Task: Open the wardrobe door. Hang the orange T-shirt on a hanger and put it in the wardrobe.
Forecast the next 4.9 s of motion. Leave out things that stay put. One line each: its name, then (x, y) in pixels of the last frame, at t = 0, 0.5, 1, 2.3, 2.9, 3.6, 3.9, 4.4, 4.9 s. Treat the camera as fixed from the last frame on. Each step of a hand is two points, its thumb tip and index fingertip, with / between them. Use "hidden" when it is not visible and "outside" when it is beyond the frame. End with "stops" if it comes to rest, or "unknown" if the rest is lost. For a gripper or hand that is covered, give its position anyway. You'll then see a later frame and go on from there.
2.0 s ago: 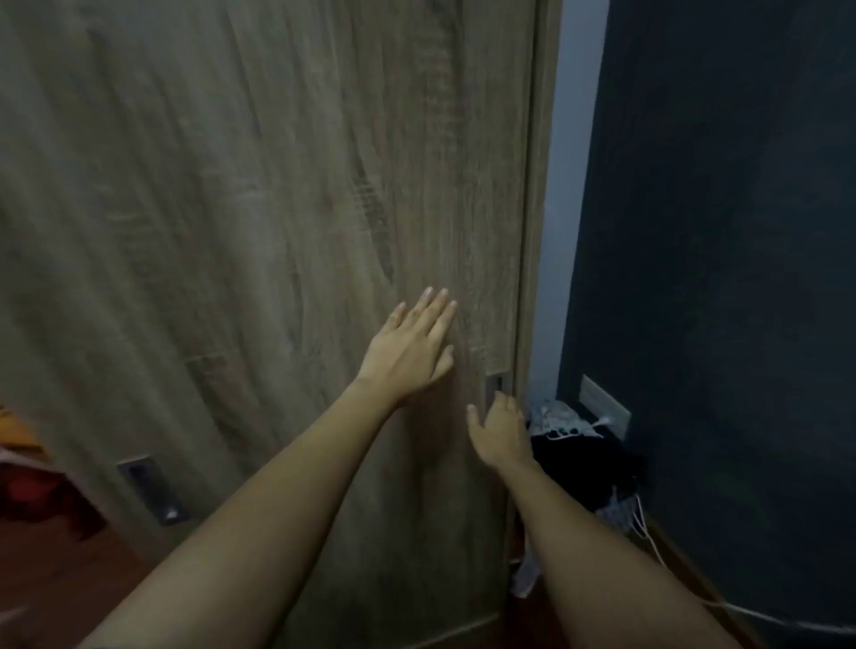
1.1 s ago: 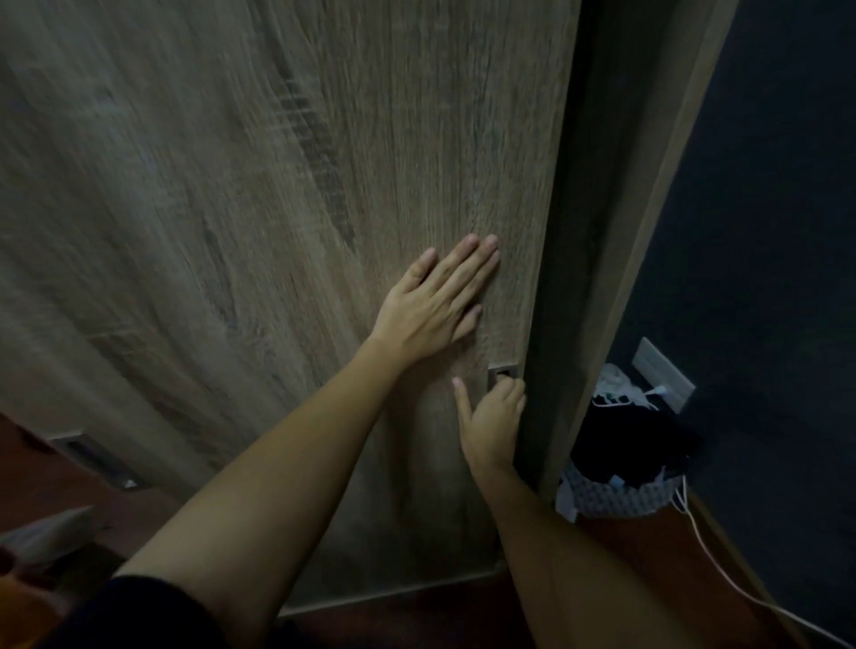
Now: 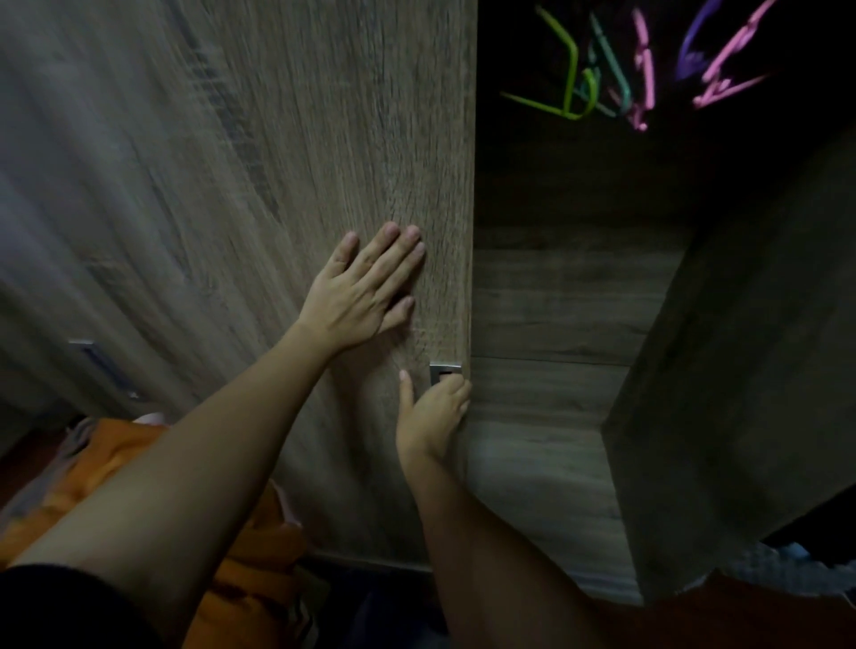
wooden sliding wardrobe door: (261, 248) (230, 260) (200, 273) (123, 145) stops
orange T-shirt: (227, 549) (227, 549) (227, 549) outside (337, 579) (592, 441) (585, 438) (582, 465) (631, 369)

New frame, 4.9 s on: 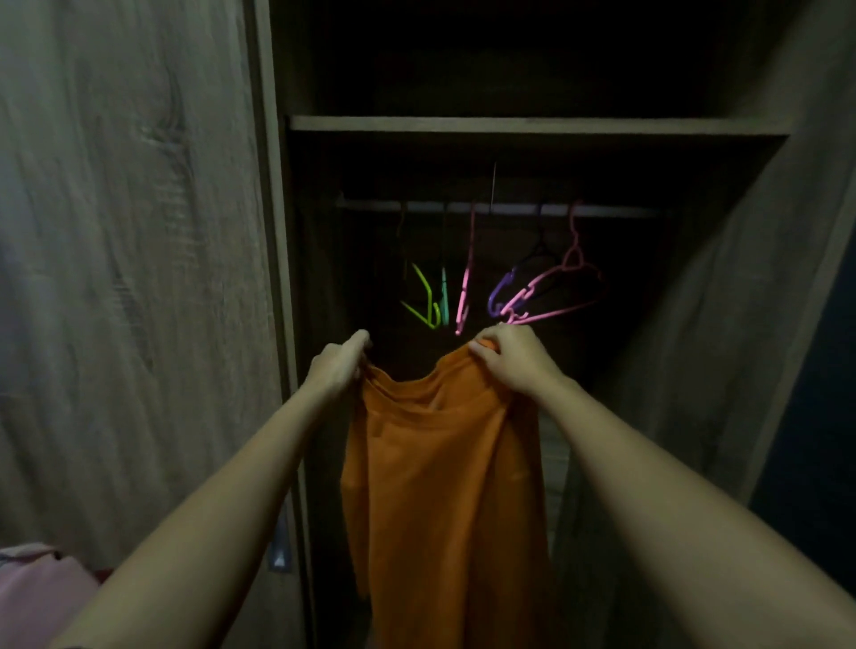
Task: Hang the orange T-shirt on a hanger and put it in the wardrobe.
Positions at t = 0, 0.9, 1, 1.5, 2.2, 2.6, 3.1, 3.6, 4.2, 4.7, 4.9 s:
orange T-shirt: (448, 502) (479, 458) (470, 476) (474, 581) (499, 535) (467, 553) (473, 546) (522, 537) (516, 552) (461, 561) (458, 578)
lime green hanger: (421, 294) (401, 280) (391, 285) (366, 411) (356, 411) (424, 434) (432, 384) (468, 362) (490, 406) (498, 399) (479, 405)
left hand: (369, 335)/(376, 364) (413, 286)/(409, 280) (396, 316)/(393, 313) (303, 420)/(311, 430) (266, 416)/(272, 439) (355, 439)/(362, 461) (404, 415)/(395, 402) (464, 494)/(455, 490) (401, 437)/(404, 434) (417, 400)/(413, 408) (427, 404)/(422, 412)
right hand: (467, 342)/(465, 343) (472, 329)/(467, 335) (477, 351)/(468, 357) (499, 429)/(484, 406) (526, 419)/(513, 372) (459, 412)/(434, 381) (448, 339)/(462, 345) (491, 321)/(497, 328) (507, 382)/(518, 378) (521, 371)/(524, 385) (502, 375)/(498, 389)

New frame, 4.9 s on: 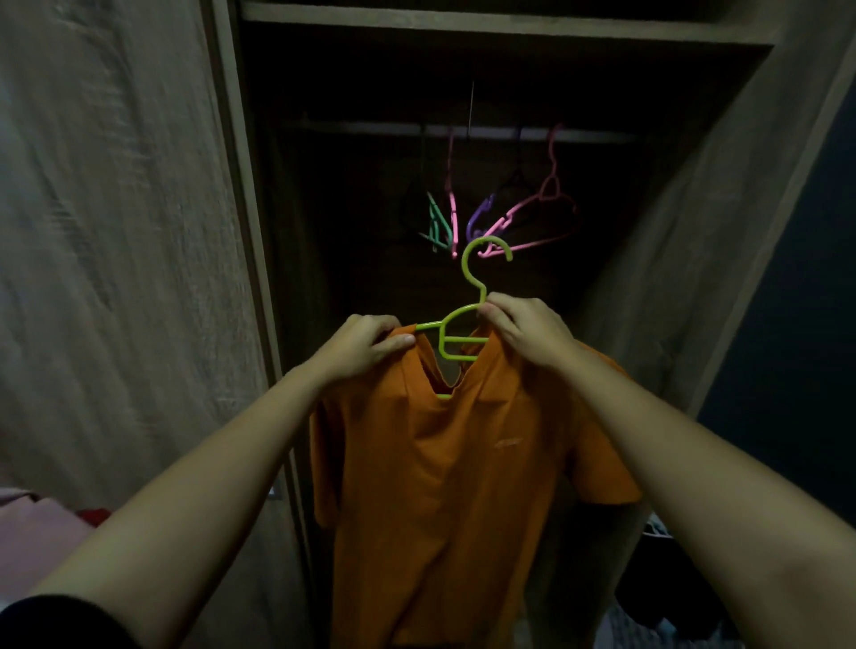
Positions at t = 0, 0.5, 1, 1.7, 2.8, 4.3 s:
orange T-shirt: (448, 488) (431, 477) (438, 456) (444, 469) (449, 433) (379, 341)
lime green hanger: (461, 335) (461, 326) (465, 305) (455, 295) (453, 293) (361, 160)
left hand: (410, 334)/(404, 343) (392, 327)/(395, 325) (397, 315)/(383, 308) (367, 299)/(369, 295) (362, 325)/(354, 334) (369, 192)/(366, 198)
right hand: (485, 303)/(480, 318) (535, 301)/(526, 321) (516, 299)/(508, 303) (532, 308)/(526, 315) (524, 286)/(521, 301) (422, 234)/(431, 204)

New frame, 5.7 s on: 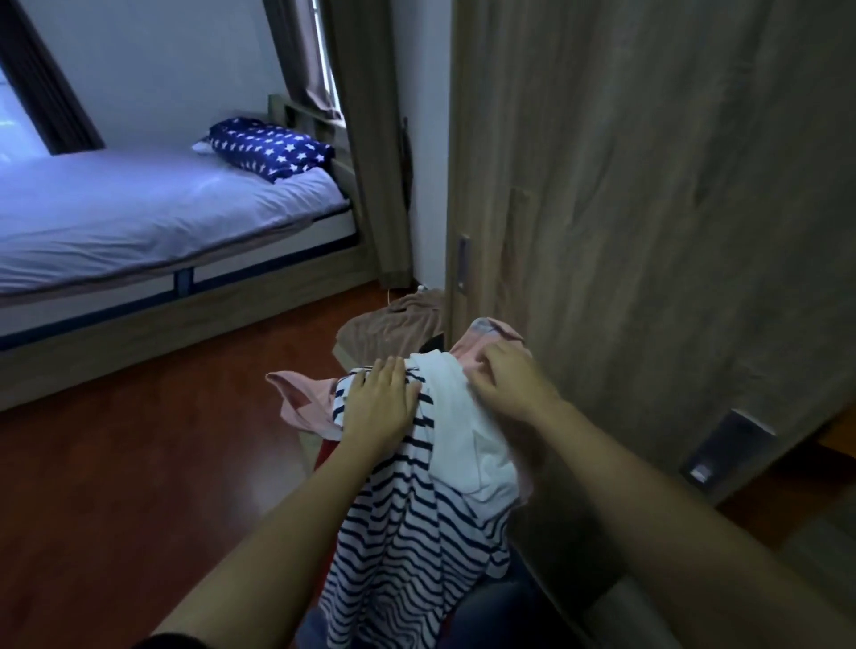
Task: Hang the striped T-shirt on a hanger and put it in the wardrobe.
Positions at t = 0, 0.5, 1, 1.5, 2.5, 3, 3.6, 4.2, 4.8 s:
white and navy striped shirt: (421, 488) (415, 483) (436, 475) (789, 571) outside outside hidden outside outside
left hand: (412, 380)/(398, 360) (410, 371)/(395, 341) (479, 302)/(452, 295) (676, 154)/(678, 139) outside outside outside outside outside
right hand: (459, 373)/(473, 366) (474, 352)/(465, 348) (565, 262)/(541, 261) outside unknown

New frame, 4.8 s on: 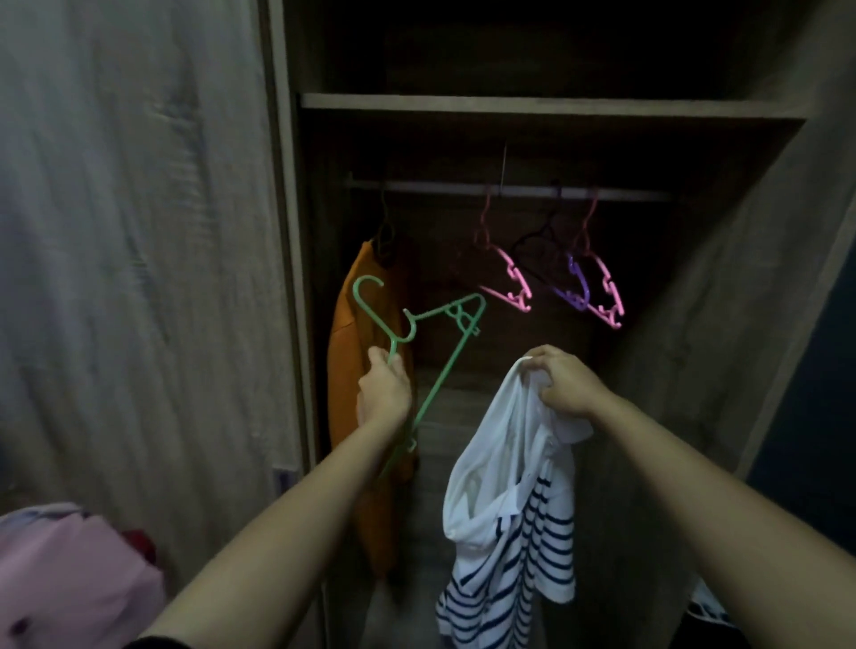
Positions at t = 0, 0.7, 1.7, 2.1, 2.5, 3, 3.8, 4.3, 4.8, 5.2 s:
white and navy striped shirt: (508, 508) (485, 550) (555, 509) (504, 509) (505, 487) (499, 482) (504, 478) (500, 472) (477, 479) (479, 491)
mint green hanger: (421, 351) (426, 441) (513, 342) (504, 378) (522, 324) (495, 314) (518, 296) (501, 294) (472, 298) (471, 306)
left hand: (391, 357)/(391, 362) (379, 448)/(387, 428) (409, 464)/(430, 422) (421, 378)/(409, 377) (467, 378)/(456, 338) (414, 321)/(396, 338) (322, 372)/(312, 392) (420, 324)/(391, 332) (391, 317)/(368, 329) (401, 317)/(368, 342)
right hand: (548, 393)/(519, 373) (485, 410)/(448, 375) (607, 329)/(630, 346) (560, 358)/(592, 366) (588, 313)/(604, 346) (628, 308)/(624, 321) (636, 296)/(645, 324) (623, 298)/(628, 321) (610, 313)/(614, 332) (613, 312)/(616, 332)

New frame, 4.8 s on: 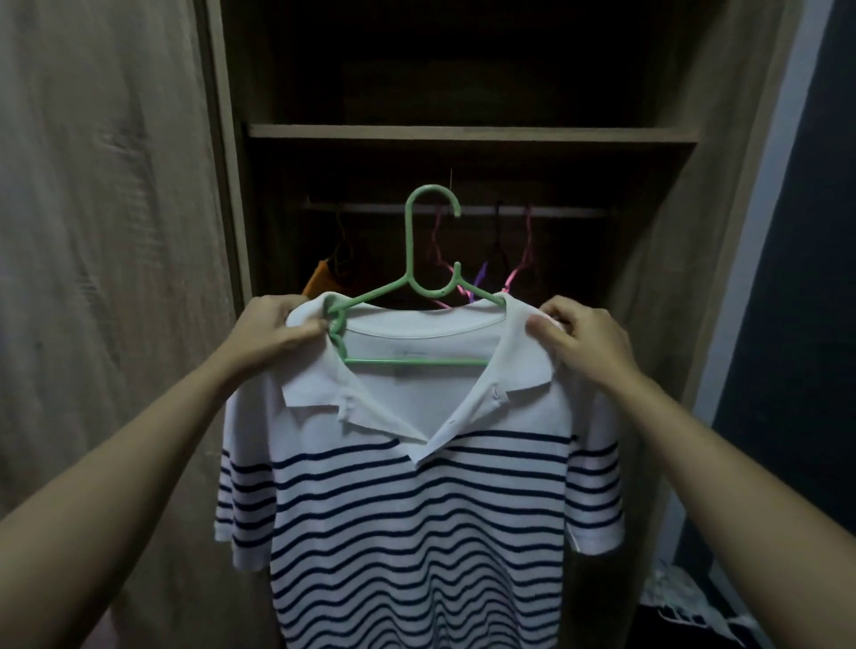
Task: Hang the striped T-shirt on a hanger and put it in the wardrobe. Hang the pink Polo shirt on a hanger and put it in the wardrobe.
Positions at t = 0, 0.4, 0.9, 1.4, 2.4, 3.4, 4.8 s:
white and navy striped shirt: (421, 475) (423, 486) (382, 495) (325, 518) (397, 367) (380, 395) hidden
mint green hanger: (425, 308) (423, 317) (377, 317) (372, 331) (384, 240) hidden hidden
pink polo shirt: (2, 576) (2, 576) (2, 576) (2, 576) (2, 576) (2, 576) outside
left hand: (330, 323)/(313, 336) (338, 323)/(314, 348) (286, 321)/(267, 347) (328, 357)/(297, 369) (411, 288)/(395, 252) (236, 333)/(238, 319) outside
right hand: (534, 314)/(541, 332) (535, 313)/(541, 332) (572, 412)/(586, 399) (356, 323)/(338, 346) (382, 240)/(383, 254) (298, 302)/(289, 298) outside

